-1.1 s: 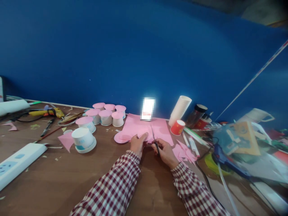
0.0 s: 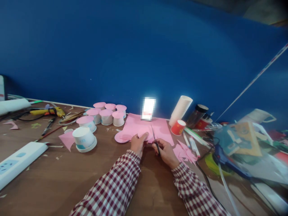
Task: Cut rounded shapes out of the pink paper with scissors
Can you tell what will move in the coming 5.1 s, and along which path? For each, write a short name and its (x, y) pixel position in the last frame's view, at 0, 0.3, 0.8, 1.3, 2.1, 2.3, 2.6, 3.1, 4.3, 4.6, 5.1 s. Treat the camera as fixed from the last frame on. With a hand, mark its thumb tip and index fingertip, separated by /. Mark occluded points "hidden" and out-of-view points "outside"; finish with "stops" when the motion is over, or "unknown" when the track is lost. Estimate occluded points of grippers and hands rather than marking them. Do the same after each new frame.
black-handled scissors: (155, 140) (155, 140) (162, 135) (160, 136) (157, 138) stops
right hand: (153, 146)/(152, 144) (152, 145)/(152, 145) (161, 137)/(157, 135) (156, 140)/(156, 135) (155, 141)/(153, 139) (155, 141)/(153, 140) (155, 141)/(154, 140) (155, 141)/(153, 139) (155, 140)/(153, 139) (155, 141)/(153, 139) (154, 142)/(152, 139)

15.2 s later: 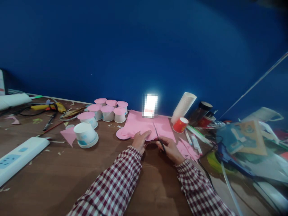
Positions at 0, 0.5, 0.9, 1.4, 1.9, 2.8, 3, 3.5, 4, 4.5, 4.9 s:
right hand: (156, 142)/(154, 141) (156, 142)/(154, 141) (156, 142)/(154, 141) (156, 141)/(154, 141) (156, 142)/(157, 145) (156, 139)/(155, 134) (157, 139)/(155, 135) (157, 139)/(154, 138) stops

